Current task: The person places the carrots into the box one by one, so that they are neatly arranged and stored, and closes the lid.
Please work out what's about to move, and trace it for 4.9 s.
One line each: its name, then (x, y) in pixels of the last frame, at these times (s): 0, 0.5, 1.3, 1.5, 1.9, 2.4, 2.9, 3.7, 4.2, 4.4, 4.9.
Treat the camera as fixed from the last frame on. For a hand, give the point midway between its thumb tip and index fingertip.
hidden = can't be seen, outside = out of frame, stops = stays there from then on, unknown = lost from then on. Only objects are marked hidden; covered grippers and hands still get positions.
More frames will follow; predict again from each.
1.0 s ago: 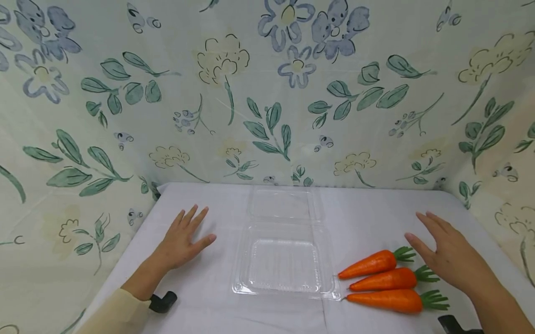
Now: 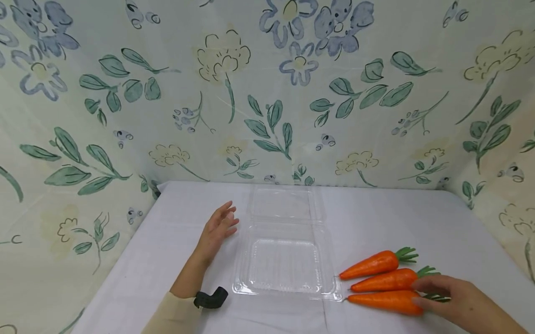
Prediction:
orange carrot with green top: (395, 302) (394, 300) (397, 289) (397, 279) (385, 259) (341, 253) (304, 260) (290, 274) (292, 277) stops
left hand: (236, 209) (251, 220) (255, 225) stops
right hand: (416, 299) (409, 307) (416, 299) (418, 290) (401, 269) (358, 261) (322, 264) (306, 278) (306, 280) (308, 276) (369, 252)

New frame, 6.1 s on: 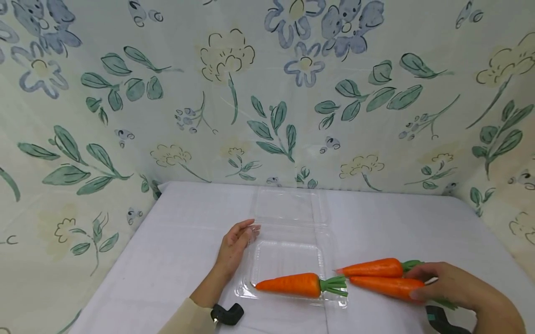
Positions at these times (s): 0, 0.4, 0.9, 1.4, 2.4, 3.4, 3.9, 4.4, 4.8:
orange carrot with green top: (395, 287) (396, 267) (373, 247) (330, 252) (297, 266) stops
right hand: (413, 289) (413, 273) (392, 250) (350, 254) (311, 264) (311, 260) (325, 251) (382, 246) (394, 264)

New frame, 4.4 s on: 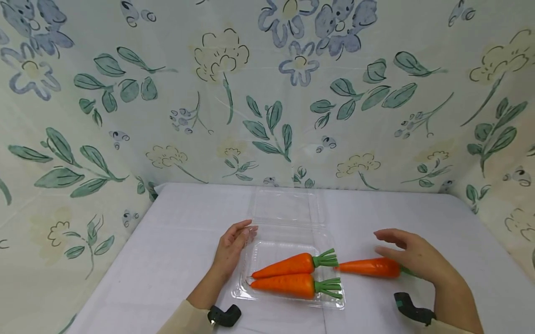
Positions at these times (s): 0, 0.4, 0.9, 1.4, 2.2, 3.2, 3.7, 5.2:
orange carrot with green top: (374, 267) (375, 267) (381, 257) (380, 235) (322, 235) (295, 246) (290, 244) (290, 244)
right hand: (379, 245) (391, 262) (397, 260) (400, 238) (341, 235) (312, 243) (319, 232) (334, 227)

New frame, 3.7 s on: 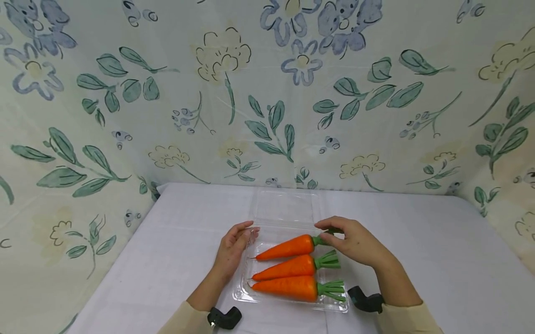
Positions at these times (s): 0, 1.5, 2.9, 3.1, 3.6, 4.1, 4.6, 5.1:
orange carrot with green top: (293, 288) (293, 288) (293, 288) (293, 288) (293, 288) (293, 288) (293, 275) (293, 252)
orange carrot with green top: (293, 267) (293, 267) (293, 267) (293, 267) (293, 267) (293, 267) (295, 255) (295, 234)
orange carrot with green top: (293, 248) (293, 248) (293, 248) (293, 248) (293, 248) (293, 248) (291, 240) (291, 221)
clear plastic clamshell box: (288, 256) (289, 256) (290, 252) (290, 252) (291, 256) (291, 257) (291, 251) (291, 233)
right hand: (322, 234) (337, 229) (339, 227) (339, 227) (340, 229) (340, 233) (340, 238) (341, 222)

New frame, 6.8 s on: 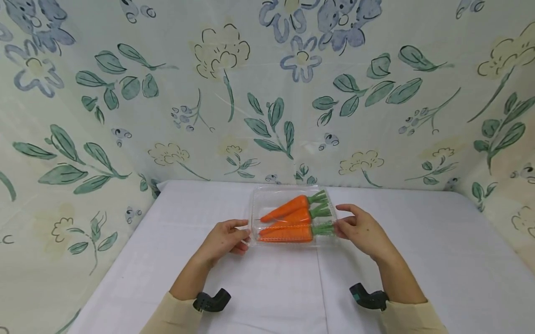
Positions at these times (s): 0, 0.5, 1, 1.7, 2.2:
right hand: (341, 216) (340, 220) (339, 219) (339, 226) (334, 227)

